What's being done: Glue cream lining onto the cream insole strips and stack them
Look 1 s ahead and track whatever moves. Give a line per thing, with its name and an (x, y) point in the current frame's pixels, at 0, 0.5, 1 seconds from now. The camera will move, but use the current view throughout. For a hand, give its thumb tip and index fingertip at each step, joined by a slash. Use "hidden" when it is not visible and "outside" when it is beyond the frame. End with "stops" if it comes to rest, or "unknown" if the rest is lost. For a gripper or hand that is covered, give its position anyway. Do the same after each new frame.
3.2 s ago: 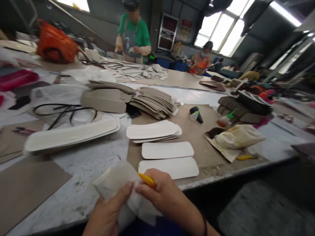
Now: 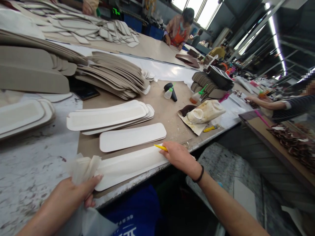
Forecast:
yellow-handled glue brush: (163, 148) (160, 149) (178, 149)
right hand: (161, 150)/(163, 151) (161, 150)/(163, 149) (167, 150)/(171, 154)

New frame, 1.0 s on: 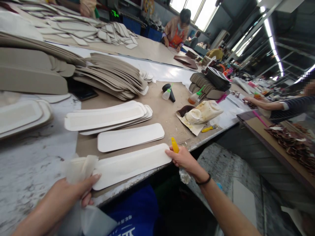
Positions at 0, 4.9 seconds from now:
cream insole strip: (132, 165) (113, 113)

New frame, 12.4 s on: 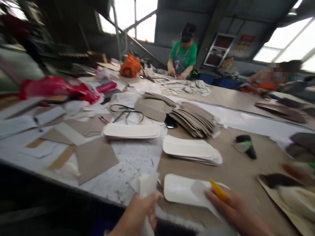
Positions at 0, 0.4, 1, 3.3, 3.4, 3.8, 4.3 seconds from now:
yellow-handled glue brush: (220, 191) (188, 183) (175, 182) (235, 195) (239, 196) (251, 205) (247, 197)
bunch of translucent cream lining strips: (147, 193) (155, 196) (159, 192) hidden hidden (159, 194) (155, 180)
cream insole strip: (194, 193) (194, 193) (194, 193) (194, 193) (194, 193) (197, 196) (193, 177)
translucent cream lining strip: (207, 198) (207, 222) (207, 219) (191, 199) (192, 199) (198, 196) (194, 177)
left hand: (160, 188)/(160, 198) (171, 190)/(163, 198) (175, 188)/(165, 197) unknown
right hand: (202, 197)/(210, 213) (182, 190)/(189, 198) (175, 188)/(178, 190) (232, 197)/(232, 199) (234, 196)/(234, 199) (233, 198)/(237, 205) (233, 182)/(238, 193)

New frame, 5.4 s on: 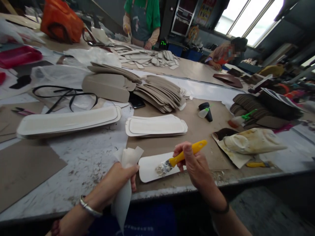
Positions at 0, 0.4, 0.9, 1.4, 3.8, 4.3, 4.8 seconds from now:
yellow-handled glue brush: (181, 156) (178, 165) (212, 160) (195, 169) hidden (206, 153) (156, 154)
bunch of translucent cream lining strips: (126, 177) (126, 184) (127, 175) (128, 176) hidden (118, 184) (120, 184)
translucent cream lining strip: hidden hidden hidden hidden hidden (187, 157) (177, 177)
left hand: (142, 165)/(134, 181) (142, 172)/(135, 188) (141, 171)/(133, 191) (140, 169)/(132, 190) unknown
right hand: (186, 142)/(176, 152) (169, 160)/(172, 164) (202, 155)/(201, 157) (187, 166)/(185, 166) unknown

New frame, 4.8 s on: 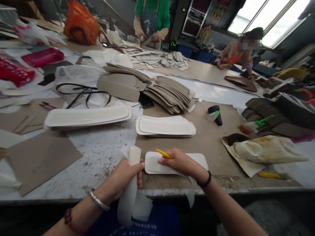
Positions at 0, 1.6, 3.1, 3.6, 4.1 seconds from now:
yellow-handled glue brush: (164, 154) (199, 164) (208, 158) (213, 161) (213, 147)
bunch of translucent cream lining strips: (131, 178) (137, 162) (135, 165) (127, 157) (116, 146)
cream insole strip: (176, 163) (176, 163) (176, 163) (176, 167) (169, 154)
translucent cream lining strip: (185, 178) (169, 169) (169, 170) (173, 166) (167, 153)
left hand: (149, 165)/(144, 170) (147, 164)/(140, 177) (143, 165)/(134, 187) unknown
right hand: (159, 162)/(167, 166) (191, 166)/(192, 169) (205, 159)/(206, 161) (199, 162)/(200, 169) (200, 142)/(196, 148)

